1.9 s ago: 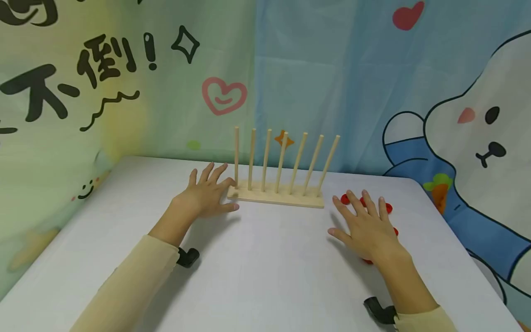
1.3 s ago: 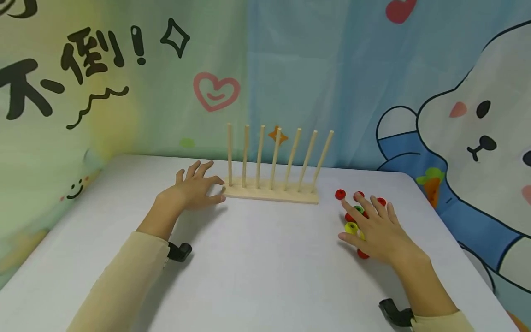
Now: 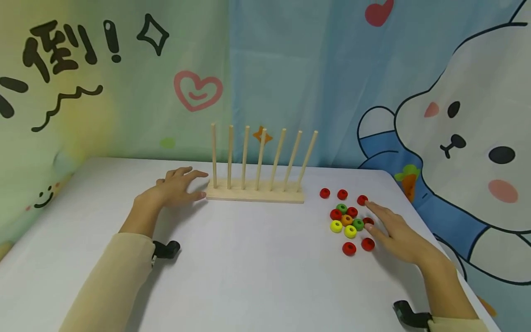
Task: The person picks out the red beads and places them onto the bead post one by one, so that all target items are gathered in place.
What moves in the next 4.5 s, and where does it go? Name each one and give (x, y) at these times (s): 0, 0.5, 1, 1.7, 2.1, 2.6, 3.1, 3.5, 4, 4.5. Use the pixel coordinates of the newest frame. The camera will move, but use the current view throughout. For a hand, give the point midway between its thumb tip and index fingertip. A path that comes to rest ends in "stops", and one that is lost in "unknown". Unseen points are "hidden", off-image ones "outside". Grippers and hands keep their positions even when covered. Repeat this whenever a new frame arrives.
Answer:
red wooden bead: (368, 223) (368, 223) (368, 223) (370, 227) (372, 230) (374, 226) (378, 222) (374, 218) (363, 211) (353, 205)
right hand: (367, 214) (371, 219) (371, 226) (370, 229) (372, 232) (372, 227) (376, 222) (371, 217) (360, 210) (350, 204)

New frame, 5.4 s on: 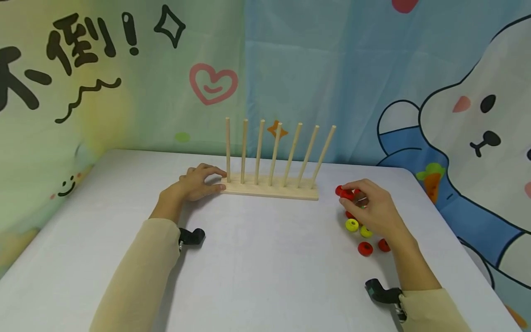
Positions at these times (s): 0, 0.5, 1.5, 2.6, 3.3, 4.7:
red wooden bead: (347, 195) (335, 193) (315, 187) (290, 170) (273, 154) (237, 134)
right hand: (347, 194) (333, 191) (314, 187) (291, 171) (274, 156) (240, 136)

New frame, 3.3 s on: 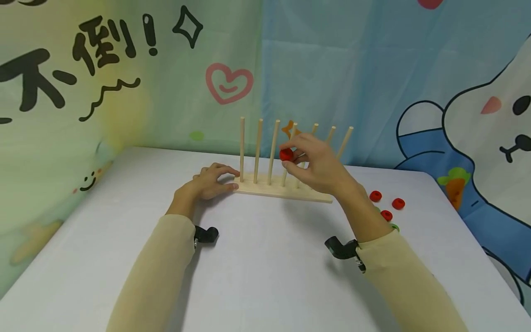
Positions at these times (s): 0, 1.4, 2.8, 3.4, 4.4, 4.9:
red wooden bead: (286, 155) (251, 134) (240, 138) (241, 179) stops
right hand: (288, 157) (255, 136) (246, 120) (253, 128) (279, 158) (297, 170)

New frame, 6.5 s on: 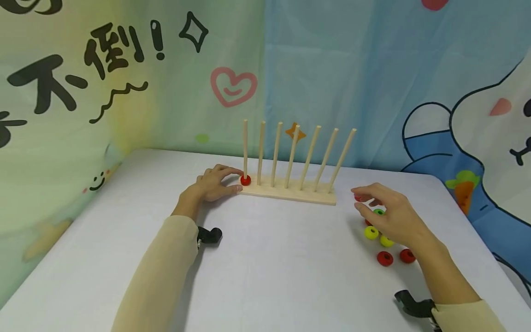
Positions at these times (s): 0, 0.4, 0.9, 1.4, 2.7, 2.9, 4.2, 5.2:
red wooden bead: (407, 255) (407, 255) (407, 255) (407, 255) (407, 255) (407, 255) (407, 256) (418, 247)
right hand: (358, 200) (364, 207) (380, 213) (398, 219) (399, 240) (399, 244) (404, 257) (408, 248)

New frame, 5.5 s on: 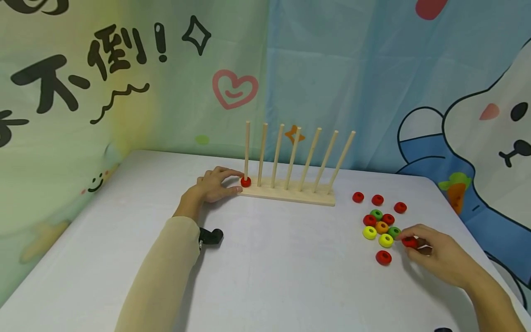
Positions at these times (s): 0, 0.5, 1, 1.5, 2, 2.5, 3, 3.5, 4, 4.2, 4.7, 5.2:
red wooden bead: (410, 243) (401, 234) (389, 228) (377, 219) (368, 214) (350, 205) (341, 203) (329, 200) (319, 199) (313, 198) (299, 196) (289, 190)
right hand: (402, 244) (396, 236) (385, 228) (375, 221) (365, 216) (347, 208) (338, 204) (328, 203) (318, 201) (313, 201) (301, 198) (290, 193)

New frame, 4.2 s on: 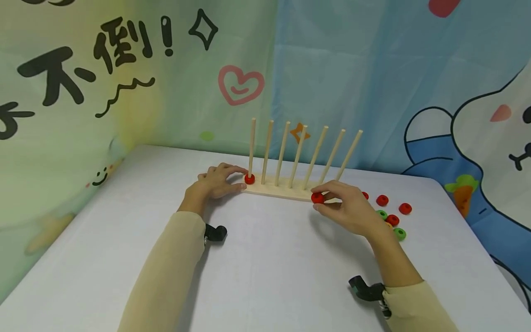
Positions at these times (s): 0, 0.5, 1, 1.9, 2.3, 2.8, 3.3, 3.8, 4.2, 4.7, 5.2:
red wooden bead: (318, 197) (304, 195) (294, 189) (277, 180) (271, 172) (261, 167) (254, 149) (256, 137) (255, 125) (255, 119) (253, 121)
right hand: (318, 200) (306, 197) (295, 192) (278, 182) (272, 174) (265, 170) (258, 152) (260, 140) (259, 127) (258, 121) (254, 121)

